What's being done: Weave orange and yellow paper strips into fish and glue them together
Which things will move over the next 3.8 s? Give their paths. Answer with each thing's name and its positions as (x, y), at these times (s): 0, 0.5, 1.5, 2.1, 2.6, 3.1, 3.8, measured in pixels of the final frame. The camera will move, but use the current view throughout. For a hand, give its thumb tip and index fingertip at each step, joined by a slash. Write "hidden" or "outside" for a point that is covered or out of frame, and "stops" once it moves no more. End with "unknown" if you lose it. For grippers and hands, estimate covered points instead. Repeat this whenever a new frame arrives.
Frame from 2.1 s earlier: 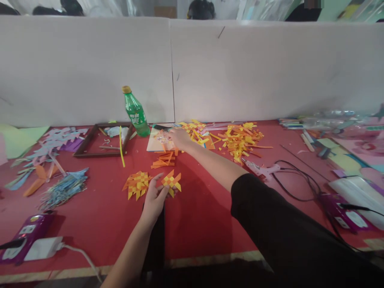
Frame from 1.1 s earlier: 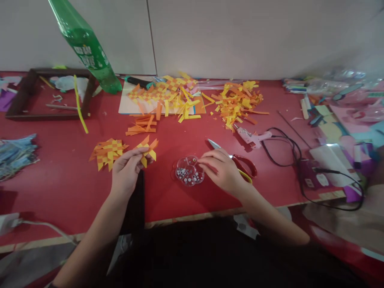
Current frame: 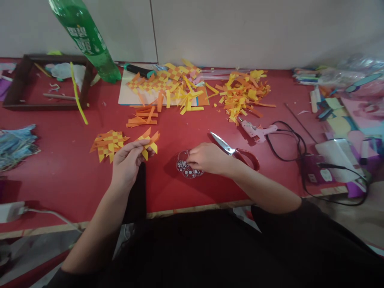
clear plastic box of googly eyes: (190, 163) (182, 175) (183, 155) (181, 154) (186, 155) (182, 154) (180, 157)
right hand: (189, 162)/(194, 166) (185, 173)/(187, 177) (187, 161)/(188, 165) (184, 165)/(186, 166) (203, 137)/(202, 141) (183, 166)/(183, 170) (180, 168)/(181, 170)

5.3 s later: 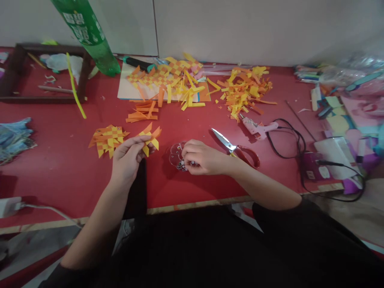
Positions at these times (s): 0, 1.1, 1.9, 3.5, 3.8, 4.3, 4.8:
orange and yellow woven paper fish: (149, 140) (149, 140) (175, 136) (161, 114) (176, 137) (181, 143) (179, 148)
clear plastic box of googly eyes: (181, 157) (184, 156) (187, 152) (130, 90) stops
pink hot glue gun: (257, 128) (257, 128) (257, 128) (258, 129) (248, 120) (214, 146) (209, 153)
left hand: (144, 143)/(146, 141) (144, 143)/(146, 141) (185, 170)/(178, 137) (163, 116)/(158, 111) (178, 138)/(174, 140) (181, 145)/(175, 151) (180, 147)/(175, 146)
right hand: (185, 165)/(189, 169) (235, 105)/(234, 95) (195, 175)/(194, 176) (255, 124)/(255, 117) (242, 135)/(244, 119) (210, 152)/(204, 145) (209, 159)/(208, 153)

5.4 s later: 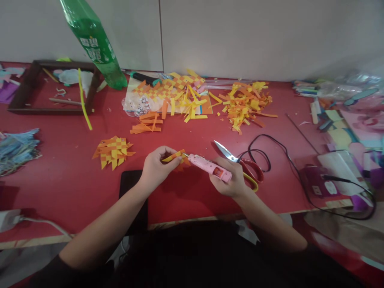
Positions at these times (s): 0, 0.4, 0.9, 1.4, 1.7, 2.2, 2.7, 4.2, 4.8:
pink hot glue gun: (209, 167) (209, 169) (210, 170) (212, 170) (212, 170) (212, 170) (213, 170) (236, 144) (236, 144)
left hand: (181, 158)/(176, 157) (182, 159)/(177, 160) (183, 160)/(178, 161) (183, 161)/(179, 162) (184, 161)/(179, 162) (183, 161)/(179, 162) (184, 162)/(181, 160) (182, 157)/(182, 155) (185, 159)/(184, 157)
right hand: (214, 172)/(212, 171) (214, 173)/(215, 174) (215, 174)/(218, 175) (217, 174)/(221, 177) (217, 174)/(223, 177) (218, 174)/(223, 177) (218, 175)/(220, 176) (208, 147)/(206, 147) (207, 145)/(208, 149)

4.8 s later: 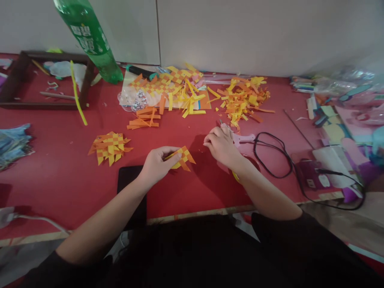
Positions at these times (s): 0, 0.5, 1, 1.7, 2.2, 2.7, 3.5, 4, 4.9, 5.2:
orange and yellow woven paper fish: (182, 158) (184, 159) (183, 160) (185, 157) (185, 156) (186, 156) (186, 157) (184, 157) (189, 153) (187, 150)
right hand: (206, 141)/(206, 145) (193, 151)/(191, 154) (191, 152)/(190, 155) (186, 158)/(190, 152) (189, 157)/(190, 156) (190, 156)/(191, 157) (191, 157)/(192, 159) (190, 159)/(192, 155) (206, 142)/(205, 145) (215, 137)/(216, 152)

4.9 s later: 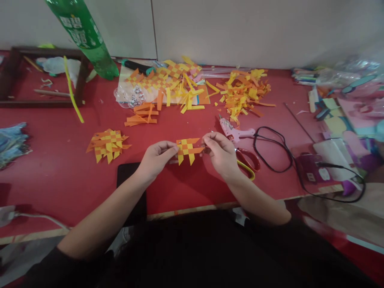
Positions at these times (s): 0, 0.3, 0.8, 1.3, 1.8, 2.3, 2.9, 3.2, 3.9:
orange and yellow woven paper fish: (187, 150) (185, 146) (183, 167) (190, 154) (187, 151) (179, 150) stops
pink hot glue gun: (233, 131) (233, 131) (233, 131) (233, 131) (231, 132) (230, 144) (211, 154) stops
left hand: (182, 147)/(177, 151) (182, 148)/(175, 148) (188, 158)/(186, 150) (188, 154)/(184, 150) (184, 157)/(183, 159) (179, 146)/(176, 144) (179, 150)/(176, 147) stops
right hand: (204, 138)/(204, 141) (213, 133)/(215, 148) (188, 160)/(185, 155) (197, 149)/(197, 142) (247, 139)/(234, 129) (226, 146)/(221, 143) (215, 156)/(212, 158) (215, 157)/(217, 159) (215, 156)/(220, 161)

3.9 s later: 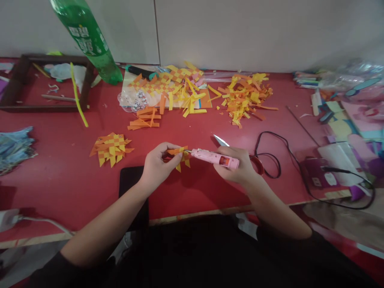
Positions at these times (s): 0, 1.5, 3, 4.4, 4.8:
pink hot glue gun: (215, 158) (240, 136) stops
left hand: (181, 154)/(179, 152) (182, 154)/(179, 153) (185, 154)/(183, 151) (185, 157)/(188, 153) (188, 159)/(185, 153)
right hand: (217, 160)/(223, 165) (246, 136)/(238, 129) (198, 153)/(195, 155) (193, 156)/(187, 154) (194, 155)/(190, 153)

